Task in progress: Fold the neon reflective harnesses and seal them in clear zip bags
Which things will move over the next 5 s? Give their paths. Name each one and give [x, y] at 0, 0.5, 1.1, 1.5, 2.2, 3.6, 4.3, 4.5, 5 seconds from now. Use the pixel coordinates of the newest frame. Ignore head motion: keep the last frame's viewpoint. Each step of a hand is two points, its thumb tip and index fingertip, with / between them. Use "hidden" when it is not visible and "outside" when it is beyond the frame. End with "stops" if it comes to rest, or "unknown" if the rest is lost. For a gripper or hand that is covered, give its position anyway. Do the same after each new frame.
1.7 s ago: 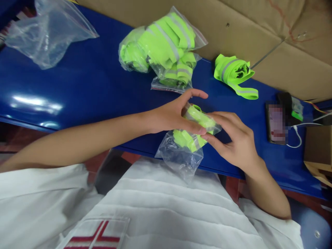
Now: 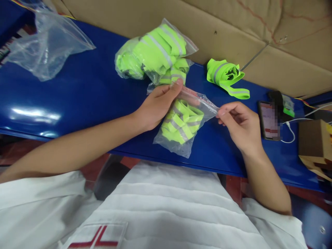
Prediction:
neon reflective harness: [182, 122] [183, 124] [183, 131] [186, 135] [187, 145] [188, 153] [190, 154] [189, 148] [190, 145]
clear zip bag: [184, 120] [184, 123] [183, 130] [185, 135] [186, 143] [187, 152] [190, 153] [190, 145] [191, 143]
left hand: [186, 84]/[196, 98] [187, 82]/[198, 101] [196, 90]/[200, 109] [202, 100]/[204, 113] [204, 124]/[208, 115] [206, 152]/[217, 110] [210, 153]/[218, 113] [205, 151]/[212, 124] [205, 145]/[209, 120]
right hand: [218, 111]/[218, 114] [215, 115]/[217, 120] [209, 121]/[214, 126] [207, 124]/[210, 127] [204, 126]/[208, 129] [199, 128]/[200, 130] [203, 125]/[204, 126] [208, 122]/[209, 121] [208, 121]/[211, 127]

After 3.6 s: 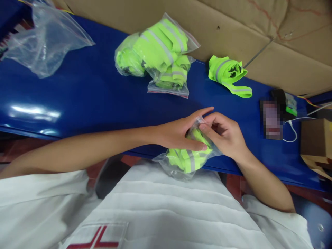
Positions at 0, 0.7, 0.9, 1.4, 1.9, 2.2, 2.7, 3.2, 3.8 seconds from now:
neon reflective harness: [189, 152] [191, 153] [190, 147] [192, 144] [192, 134] [206, 132] [202, 115] outside [118, 23]
clear zip bag: [188, 151] [191, 151] [191, 144] [192, 142] [193, 131] [207, 128] [207, 111] outside [121, 19]
left hand: [208, 151]/[219, 109] [212, 152]/[220, 112] [207, 150]/[214, 123] [206, 144]/[211, 118] [208, 127]/[204, 109] [205, 149]/[209, 115] [209, 123]/[204, 103] [130, 20]/outside [132, 30]/[123, 7]
right hand: [201, 126]/[202, 129] [205, 124]/[206, 125] [210, 120]/[210, 120] [210, 120]/[213, 126] [215, 114]/[214, 122] [230, 110]/[227, 120] [240, 110]/[243, 94] [213, 116]/[223, 97] [214, 108]/[220, 95]

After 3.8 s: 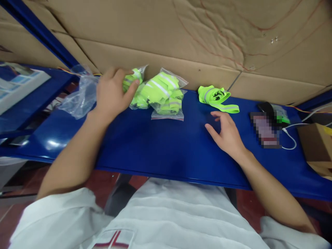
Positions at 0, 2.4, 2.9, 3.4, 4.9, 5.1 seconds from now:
neon reflective harness: [215, 96] [157, 102] [156, 101] [170, 120] [170, 125] [170, 123]
left hand: [140, 83]/[135, 71] [130, 75]/[126, 81] unknown
right hand: [207, 125]/[210, 114] [195, 147]/[194, 128] [199, 158]/[193, 152] [198, 147]/[197, 126] [197, 151]/[192, 130] [196, 149]/[191, 129]

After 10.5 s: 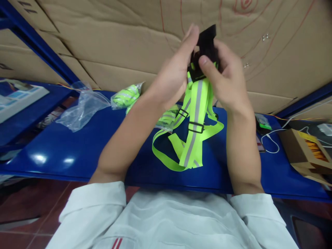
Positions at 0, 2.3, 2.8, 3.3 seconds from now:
neon reflective harness: [193, 114] [189, 149] stops
left hand: [193, 36]/[213, 26] [213, 123]/[222, 108] [213, 125]/[223, 112] [202, 120]/[215, 106]
right hand: [202, 56]/[197, 44] [214, 117]/[196, 119] [210, 120]/[204, 125] unknown

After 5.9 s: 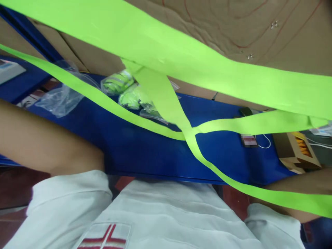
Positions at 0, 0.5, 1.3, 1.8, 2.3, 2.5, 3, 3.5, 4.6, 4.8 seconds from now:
neon reflective harness: hidden hidden [202, 129] [201, 129] [204, 128] [201, 119] [203, 114] [185, 102] [193, 103] [191, 106]

